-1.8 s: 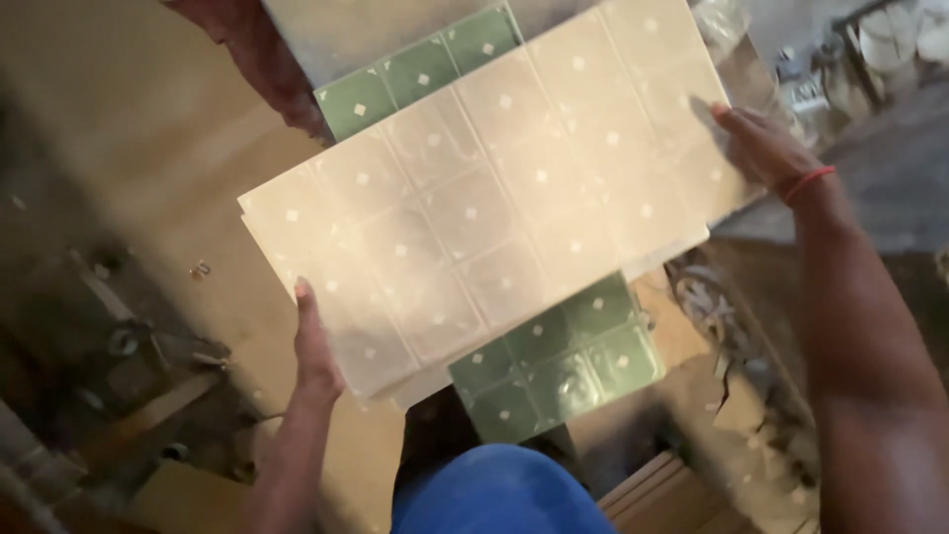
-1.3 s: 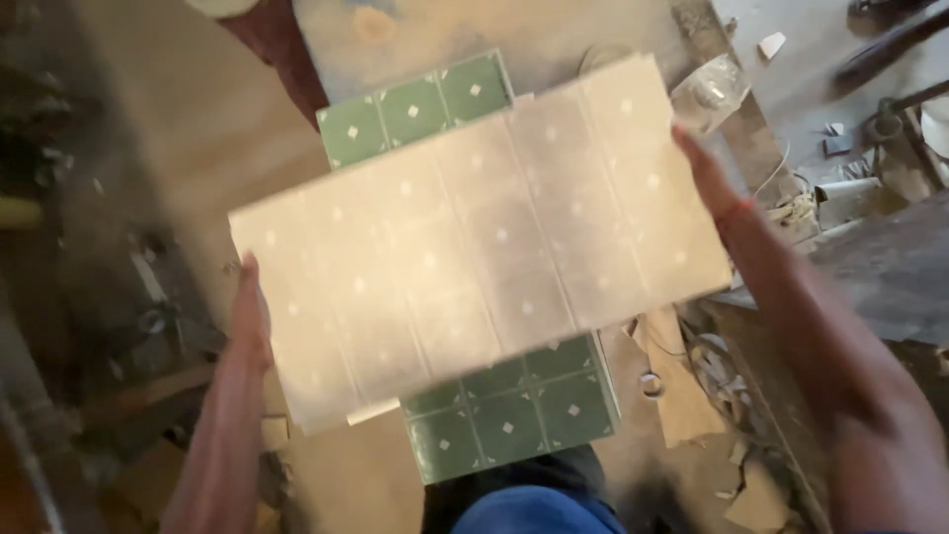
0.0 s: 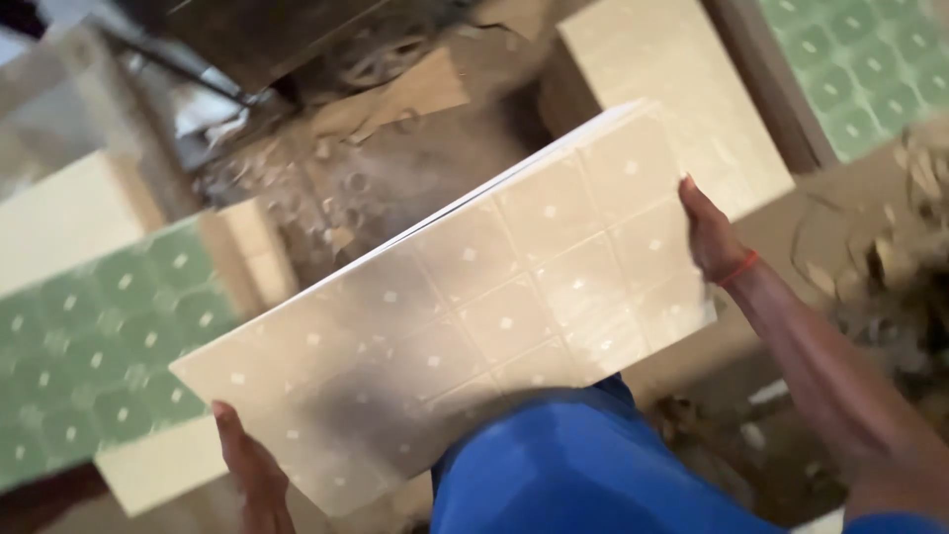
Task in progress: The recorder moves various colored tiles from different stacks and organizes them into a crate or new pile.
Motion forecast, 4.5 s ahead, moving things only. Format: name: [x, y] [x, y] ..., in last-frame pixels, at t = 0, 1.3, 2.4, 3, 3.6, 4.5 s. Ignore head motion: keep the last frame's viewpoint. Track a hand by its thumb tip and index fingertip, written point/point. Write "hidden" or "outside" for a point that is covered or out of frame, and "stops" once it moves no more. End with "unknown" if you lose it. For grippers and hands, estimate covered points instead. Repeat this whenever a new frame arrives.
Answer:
bunch of beige patterned tiles: [467, 304] [757, 84] [699, 64] [696, 79] [698, 89] [698, 89]
left hand: [219, 410]/[227, 390] [648, 1]/[610, 23] [518, 33]/[542, 45] [539, 44]/[548, 82] [524, 280]/[513, 276] [456, 397]/[456, 401]
right hand: [682, 181]/[646, 177] [786, 265]/[754, 259] [753, 224]/[732, 250] [737, 212]/[722, 232] [708, 306]/[696, 314] [597, 376]/[593, 374]

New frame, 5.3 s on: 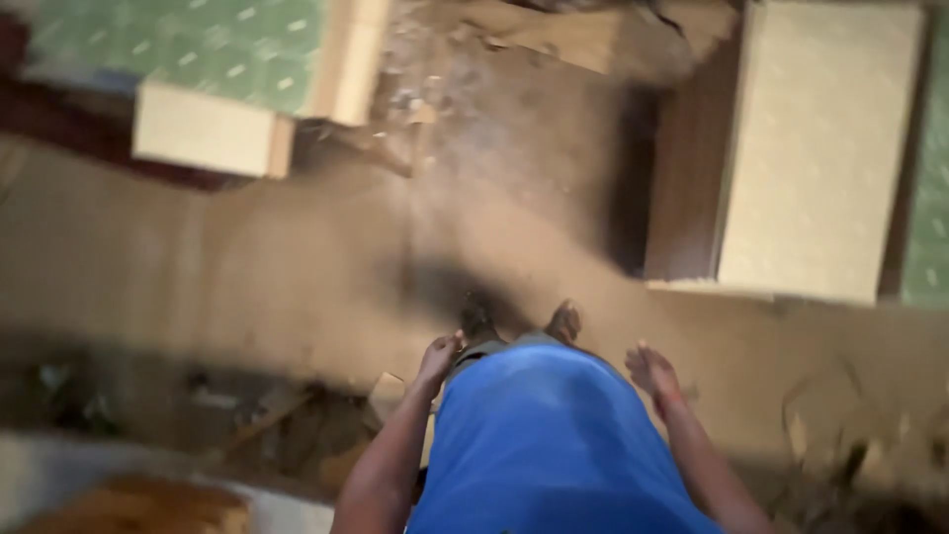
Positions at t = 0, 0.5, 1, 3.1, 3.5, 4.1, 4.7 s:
left hand: [459, 331]/[461, 340] [462, 342]/[457, 343] [418, 303]/[421, 317] unknown
right hand: [640, 344]/[629, 349] [624, 288]/[624, 284] [599, 310]/[600, 313] [469, 285]/[470, 290] [453, 285]/[456, 290] [459, 277]/[459, 276] [434, 317]/[439, 320]

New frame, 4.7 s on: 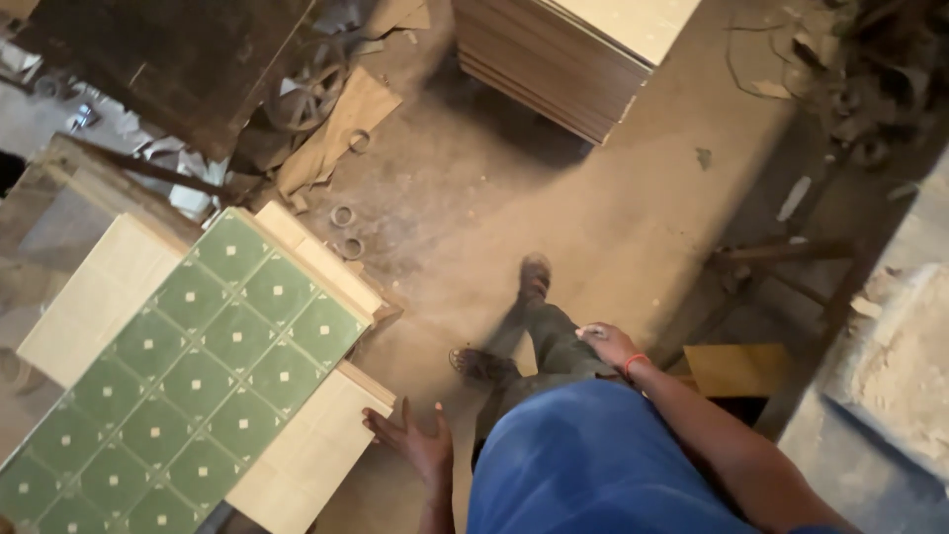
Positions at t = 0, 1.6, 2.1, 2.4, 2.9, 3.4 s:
right hand: [580, 330]/[580, 330] [620, 334]/[621, 341] [666, 195]/[664, 189] [654, 184]/[647, 180] [652, 328]/[653, 334] [598, 337]/[596, 337]

